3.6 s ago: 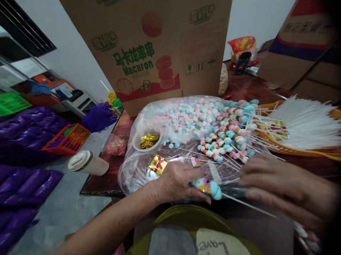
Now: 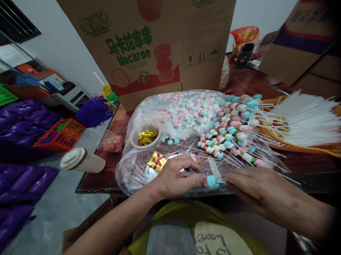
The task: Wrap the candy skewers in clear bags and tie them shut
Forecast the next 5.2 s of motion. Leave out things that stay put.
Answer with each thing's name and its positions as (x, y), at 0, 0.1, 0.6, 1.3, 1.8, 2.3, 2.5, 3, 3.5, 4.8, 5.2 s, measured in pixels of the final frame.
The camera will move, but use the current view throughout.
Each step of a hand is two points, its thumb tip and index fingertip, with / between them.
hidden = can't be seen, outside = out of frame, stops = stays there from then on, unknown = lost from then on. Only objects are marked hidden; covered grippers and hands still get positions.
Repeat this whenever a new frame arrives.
pastel candy skewer: (210, 183) (210, 180) (197, 168) (191, 165) (177, 157) (187, 163) (190, 170) (190, 188) (190, 196) (189, 182) (186, 186)
clear printed candy bag: (202, 182) (202, 179) (190, 163) (183, 160) (173, 157) (188, 163) (192, 169) (185, 192) (185, 200) (189, 184) (185, 189)
left hand: (206, 181)/(203, 178) (203, 180)/(202, 181) (192, 173)/(195, 176) (187, 169)/(188, 171) (186, 170)/(188, 171) (188, 177)/(187, 164) (201, 186)/(199, 177) (196, 175)/(208, 186) (204, 177)/(204, 186) (189, 176)/(194, 179) (195, 177)/(196, 182)
right hand: (234, 184)/(234, 193) (234, 184)/(234, 192) (217, 180)/(212, 181) (204, 175)/(200, 177) (194, 168)/(192, 171) (201, 162)/(207, 170) (204, 165)/(212, 172) (209, 172)/(205, 176) (207, 181)/(208, 177) (200, 176)/(195, 181) (200, 183)/(195, 183)

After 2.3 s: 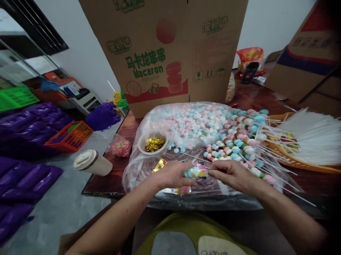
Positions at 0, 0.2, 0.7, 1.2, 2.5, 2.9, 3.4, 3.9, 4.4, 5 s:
pastel candy skewer: (194, 172) (197, 179) (197, 197) (198, 206) (197, 191) (194, 195) (199, 204) (196, 195) (192, 195) (188, 194)
clear printed candy bag: (195, 172) (199, 178) (193, 201) (192, 209) (197, 193) (193, 198) (196, 207) (196, 196) (191, 198) (185, 200)
left hand: (195, 186)/(194, 173) (208, 196)/(206, 187) (204, 184)/(215, 197) (213, 186)/(211, 197) (197, 185)/(202, 188) (204, 186)/(203, 191) (213, 195)/(212, 179) (203, 182)/(205, 184) (197, 188)/(198, 195) (193, 179)/(195, 189)
right hand: (208, 172)/(214, 180) (212, 175)/(219, 183) (217, 182)/(213, 186) (214, 192)/(215, 188) (208, 186)/(203, 191) (207, 193)/(203, 192) (209, 203)/(209, 209) (207, 186)/(209, 187) (200, 183)/(201, 190) (215, 162)/(214, 165)

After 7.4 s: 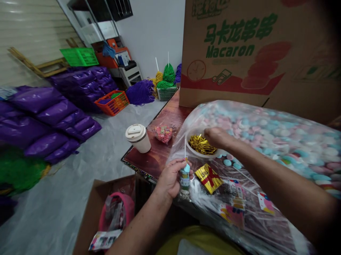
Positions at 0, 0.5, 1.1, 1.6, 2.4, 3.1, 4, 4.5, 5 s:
pastel candy skewer: (185, 176) (214, 194) (257, 214) (264, 238) (268, 235) (282, 204) hidden hidden hidden
clear printed candy bag: (185, 183) (214, 202) (257, 222) (261, 247) (265, 243) (282, 198) hidden hidden hidden
gold twist tie: hidden (229, 175) (275, 199) (259, 209) (252, 200) (287, 236) hidden hidden hidden
left hand: (188, 163)/(185, 161) (221, 180)/(219, 175) (268, 200)/(255, 191) (283, 227)/(274, 220) (292, 222)/(254, 191) (258, 192)/(280, 199) (214, 203)/(207, 192) (164, 207)/(164, 204) (174, 195)/(174, 184)
right hand: (203, 136)/(205, 140) (235, 190)/(238, 197) (285, 210)/(281, 218) (267, 217)/(279, 230) (291, 226)/(278, 226) (284, 230)/(279, 242) unknown

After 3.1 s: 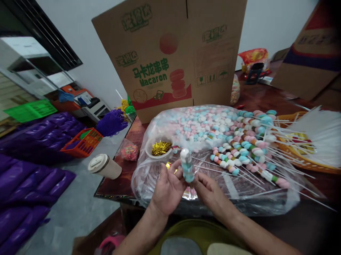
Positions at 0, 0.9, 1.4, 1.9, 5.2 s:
clear printed candy bag: hidden hidden hidden (124, 215) (171, 173)
left hand: (171, 166)/(188, 165) (162, 189)/(160, 184) (145, 220)/(146, 218) (127, 197)/(130, 190) (167, 171)/(166, 168)

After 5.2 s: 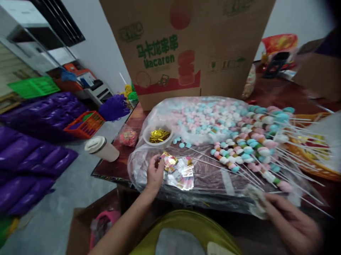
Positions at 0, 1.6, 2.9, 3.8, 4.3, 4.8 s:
clear printed candy bag: (167, 161) (175, 164) (206, 173) (195, 153) (212, 174) (219, 188)
pastel candy skewer: hidden hidden hidden (259, 148) (235, 178) (234, 191)
left hand: (163, 159)/(163, 155) (172, 158)/(173, 158) (205, 173)/(201, 177) (186, 157)/(189, 158) (201, 175)/(196, 180) (226, 191)/(221, 200)

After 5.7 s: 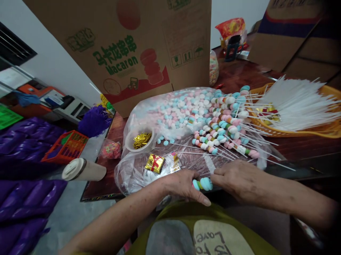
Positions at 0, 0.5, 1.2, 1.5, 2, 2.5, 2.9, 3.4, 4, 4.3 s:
clear printed candy bag: (189, 183) (186, 188) (193, 175) (194, 178) (193, 183) (190, 175) (192, 180) (192, 177) (189, 178) (192, 177)
pastel candy skewer: (200, 185) (195, 184) (202, 176) (201, 178) (198, 182) (196, 176) (195, 179) (193, 175) (193, 179) (192, 178)
left hand: (212, 207)/(204, 193) (187, 206)/(184, 195) (193, 181)/(181, 172) (202, 194)/(190, 180) (207, 205)/(196, 187) (193, 180)/(187, 176) (204, 196)/(199, 169) (194, 182)/(192, 175) (186, 180)/(186, 179) (196, 184)/(193, 180)
right hand: (223, 183)/(217, 186) (222, 181)/(222, 186) (234, 181)/(234, 187) (231, 180)/(228, 186) (214, 182)/(214, 186) (225, 179)/(232, 189) (216, 177)/(212, 179) (213, 176)/(209, 179) (220, 184)/(221, 194) (210, 182)/(208, 186)

